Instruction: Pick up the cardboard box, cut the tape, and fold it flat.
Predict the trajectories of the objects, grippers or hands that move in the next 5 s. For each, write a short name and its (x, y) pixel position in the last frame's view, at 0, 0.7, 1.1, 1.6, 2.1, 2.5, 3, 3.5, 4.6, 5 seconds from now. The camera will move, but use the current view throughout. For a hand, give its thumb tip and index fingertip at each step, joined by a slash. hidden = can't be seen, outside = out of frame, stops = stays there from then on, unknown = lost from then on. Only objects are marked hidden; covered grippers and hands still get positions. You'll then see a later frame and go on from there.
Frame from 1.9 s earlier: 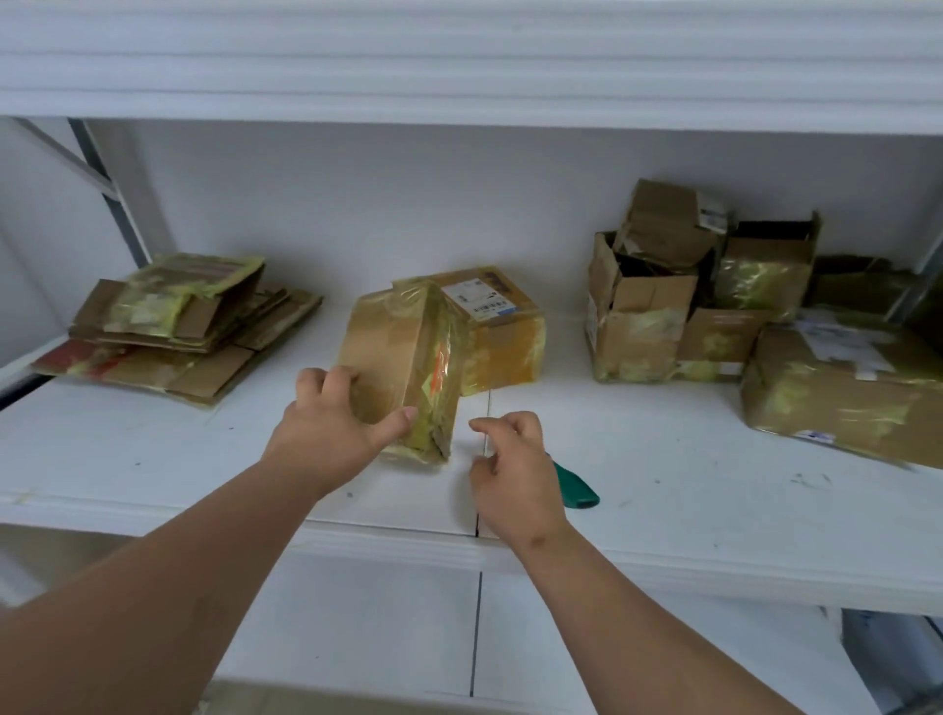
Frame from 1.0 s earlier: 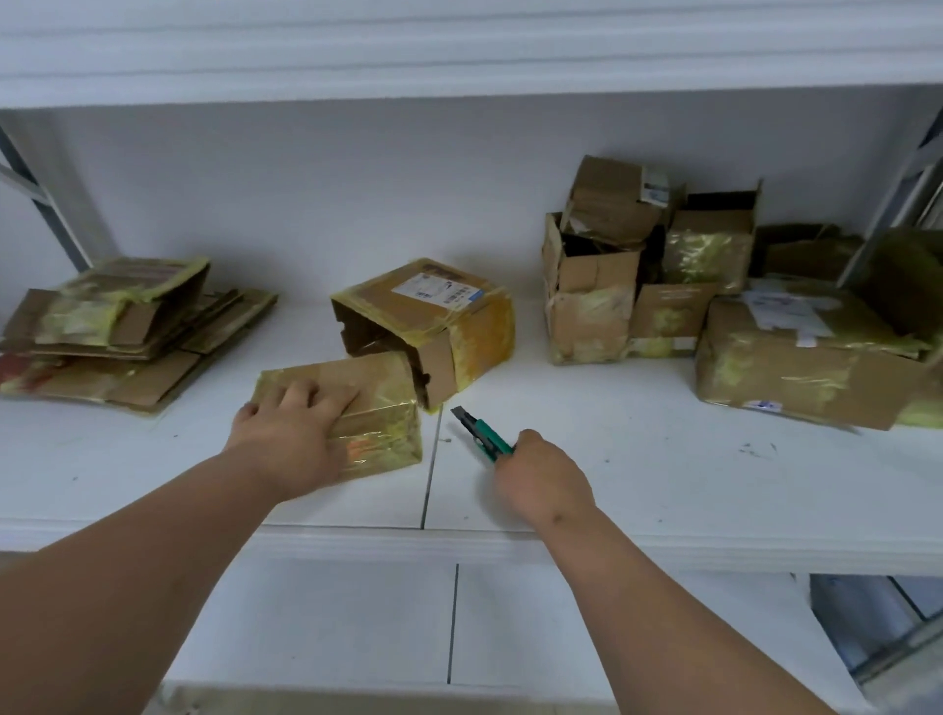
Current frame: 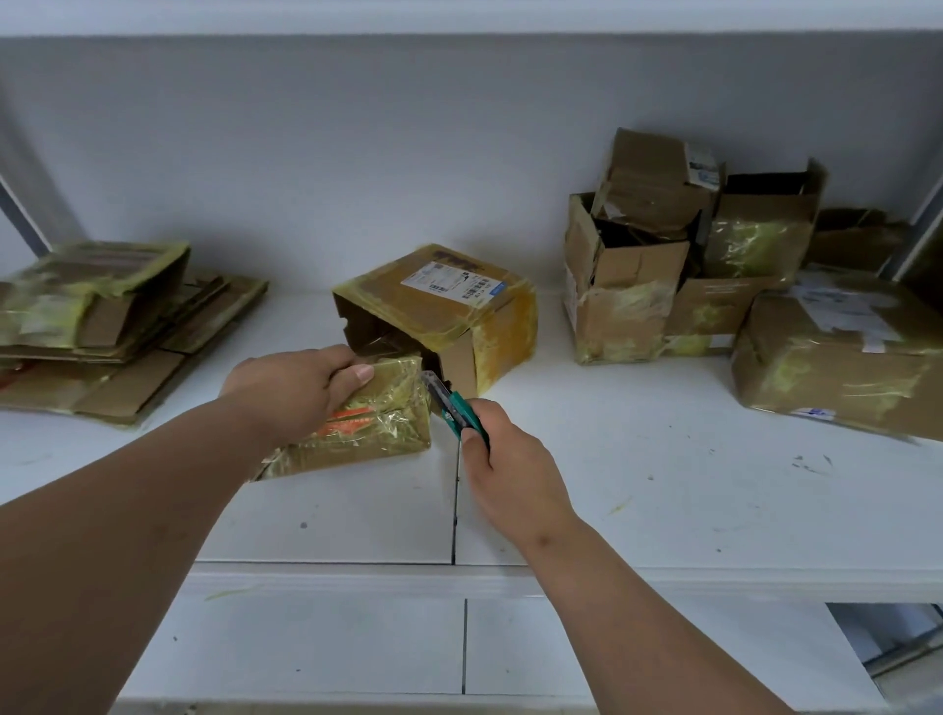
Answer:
small brown taped cardboard box: (351, 416) (349, 410) (346, 408) (345, 403) (346, 401) (349, 402) (344, 399) (344, 397) (337, 411) (349, 406)
green utility knife: (466, 416) (459, 401) (457, 392) (460, 424) (460, 398) (464, 406) (476, 450) (455, 391) (475, 454) (489, 459)
left hand: (368, 360)/(362, 368) (368, 355)/(360, 366) (369, 350)/(358, 363) (368, 345)/(356, 363) (369, 341)/(359, 356) (371, 343)/(360, 360) (365, 337)/(358, 355) (367, 338)/(356, 356) (346, 393)/(349, 354) (347, 370)/(335, 384)
right hand: (470, 427)/(460, 404) (470, 414)/(461, 383) (466, 403)/(460, 376) (467, 431)/(460, 425) (470, 409)/(461, 395) (477, 418)/(470, 406) (493, 463)/(491, 473) (470, 399)/(466, 394) (488, 458)/(485, 468) (493, 436)/(476, 445)

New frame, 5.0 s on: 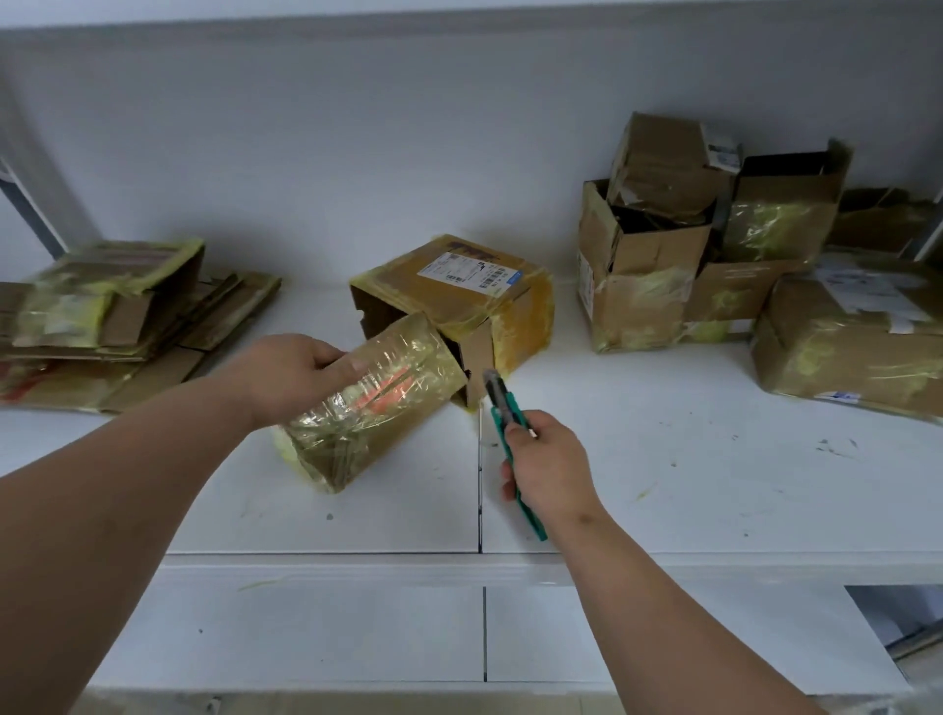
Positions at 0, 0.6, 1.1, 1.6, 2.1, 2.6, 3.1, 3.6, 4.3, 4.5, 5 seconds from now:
small brown taped cardboard box: (371, 398) (384, 419) (382, 422) (382, 417) (384, 414) (384, 421) (400, 433) (369, 436) (343, 444) (333, 440) (335, 427)
green utility knife: (514, 447) (499, 445) (476, 444) (460, 446) (433, 500) (446, 509) (463, 575) (480, 613) (436, 557) (433, 546) (436, 491)
left hand: (369, 361)/(356, 377) (407, 381)/(392, 353) (402, 378)/(389, 351) (400, 370)/(392, 353) (397, 368)/(391, 355) (376, 400)/(369, 372) (399, 414)/(390, 381) (401, 416)/(359, 389) (352, 483)/(336, 413) (349, 467)/(337, 409) (369, 416)/(353, 386)
right hand: (515, 425)/(498, 434) (494, 423)/(487, 398) (469, 410)/(469, 377) (451, 416)/(447, 385) (421, 474)/(397, 443) (432, 478)/(425, 428) (453, 547)/(433, 486) (463, 589)/(434, 526) (432, 562)/(419, 487) (428, 555)/(420, 481) (441, 499)/(432, 431)

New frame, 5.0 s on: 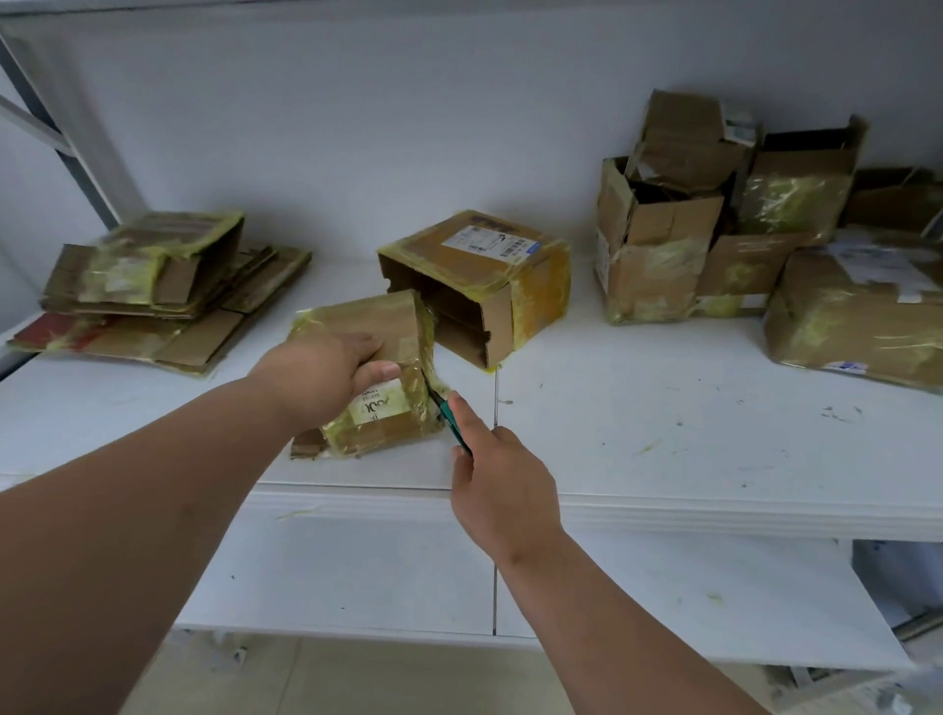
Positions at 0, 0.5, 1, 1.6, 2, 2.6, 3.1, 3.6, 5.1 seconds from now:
small brown taped cardboard box: (365, 373) (366, 365) (337, 373) (310, 374) (303, 370) (297, 376) (305, 375) (297, 360) (313, 375)
green utility knife: (455, 427) (465, 434) (508, 414) (519, 435) stops
left hand: (397, 362)/(381, 340) (398, 334)/(391, 327) (382, 391)/(385, 365) (286, 409)/(304, 360) (304, 425)/(295, 353) (256, 376)/(252, 379) (267, 356)/(259, 367) (249, 313)/(184, 313) (208, 388)/(236, 345)
right hand: (460, 438)/(453, 377) (473, 447)/(459, 399) (504, 406)/(507, 404) (419, 429)/(420, 386) (375, 394)/(385, 374) (390, 383)/(394, 361) (330, 379)/(391, 331) (403, 372)/(394, 342) (399, 382)/(389, 332)

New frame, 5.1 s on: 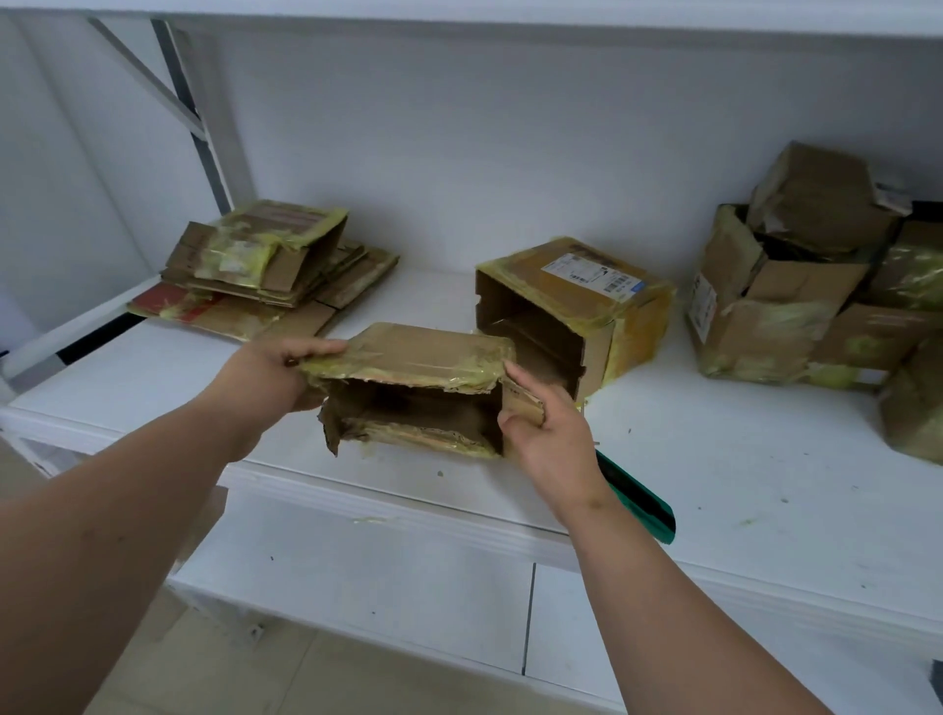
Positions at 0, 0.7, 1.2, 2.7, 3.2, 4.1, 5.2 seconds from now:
small brown taped cardboard box: (418, 388) (419, 396) (412, 410) (370, 425) (365, 427) (373, 433) (413, 452)
left hand: (317, 384)/(350, 346) (384, 424)/(348, 356) (420, 395)/(361, 345) (384, 419)/(364, 350) (435, 409)/(365, 355) (388, 354)/(379, 376) (422, 472)/(404, 392)
right hand: (502, 409)/(501, 357) (453, 470)/(461, 417) (454, 456)/(468, 423) (409, 485)/(424, 487) (401, 503)/(362, 462) (418, 425)/(481, 372) (456, 457)/(466, 420)

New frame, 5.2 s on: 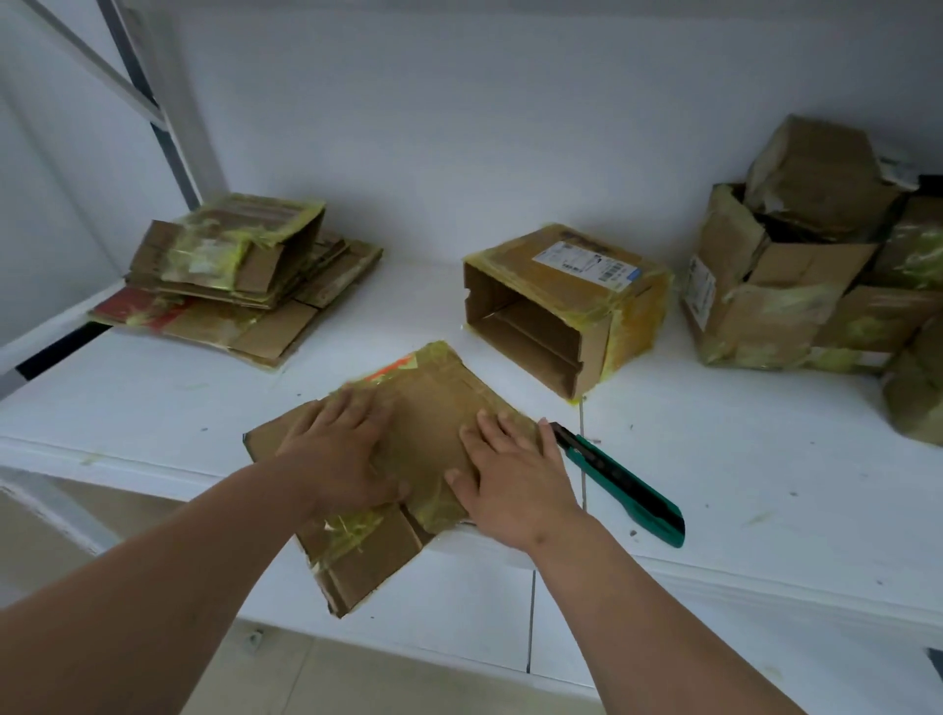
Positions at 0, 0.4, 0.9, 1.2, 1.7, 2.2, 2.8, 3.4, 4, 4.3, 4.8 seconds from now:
small brown taped cardboard box: (405, 460) (402, 466) (405, 454) (409, 451) (413, 446) (403, 443) (394, 422) (350, 254) (282, 222) (277, 231) (288, 275)
left hand: (416, 481)/(394, 395) (400, 472)/(370, 409) (377, 433)/(353, 375) (379, 426)/(351, 381) (348, 445)/(348, 387) (341, 449)/(284, 402) (296, 413)/(273, 339) (276, 290)/(243, 271) (116, 222)/(89, 155) (124, 189)/(135, 174) (205, 275)/(201, 250)
right hand: (452, 464)/(461, 422) (431, 443)/(432, 403) (406, 439)/(428, 392) (408, 433)/(429, 387) (430, 420)/(428, 386) (418, 424)/(457, 382) (459, 374)/(463, 363) (377, 279)/(390, 261) (266, 261)/(304, 209) (223, 239)/(248, 211) (215, 313)/(253, 259)

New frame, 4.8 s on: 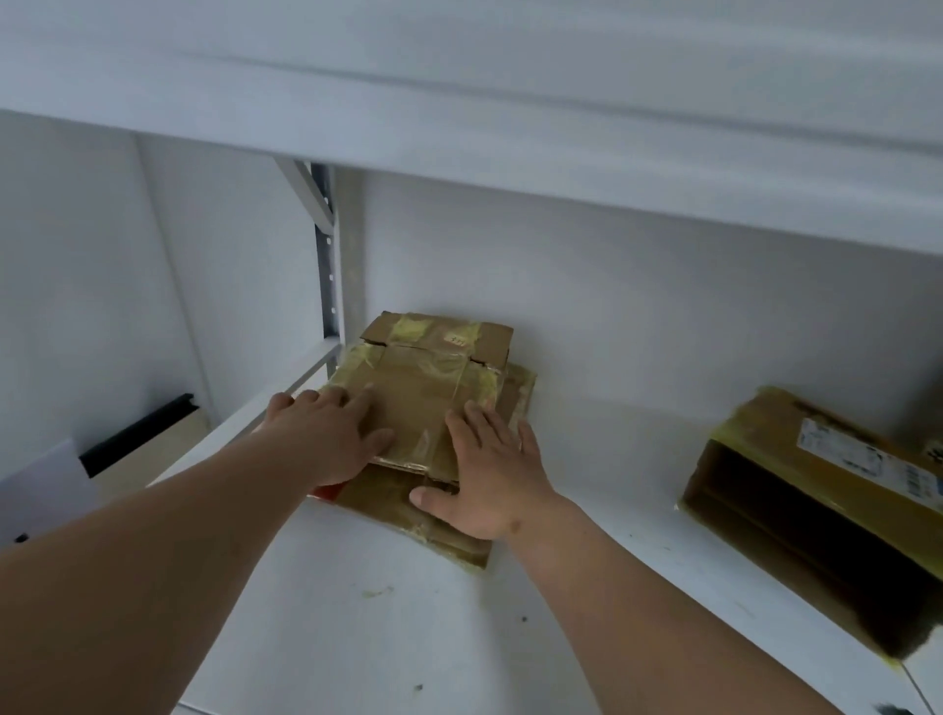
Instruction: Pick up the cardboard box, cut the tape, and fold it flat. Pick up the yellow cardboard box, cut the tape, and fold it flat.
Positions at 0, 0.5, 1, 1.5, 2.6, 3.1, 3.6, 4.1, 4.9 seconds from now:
small brown taped cardboard box: (415, 392) (417, 396) (398, 374) (413, 367) stops
yellow cardboard box with white label: (822, 516) (822, 516) (822, 516) (817, 496) (807, 496) (791, 502) (753, 513) (770, 508) (752, 501)
green utility knife: (891, 709) (891, 709) (891, 709) (891, 709) (891, 709) (891, 709) (891, 709) outside (912, 582)
left hand: (398, 428)/(377, 385) (418, 464)/(378, 398) (505, 448)/(517, 394) (795, 528)/(789, 463) outside (924, 545)/(861, 520) outside/(796, 482) (920, 578)/(891, 500) outside/(878, 498)
right hand: (415, 485)/(448, 407) (430, 492)/(437, 424) (561, 508)/(555, 462) (885, 673)/(892, 680) outside outside (939, 643)/(901, 602) outside outside

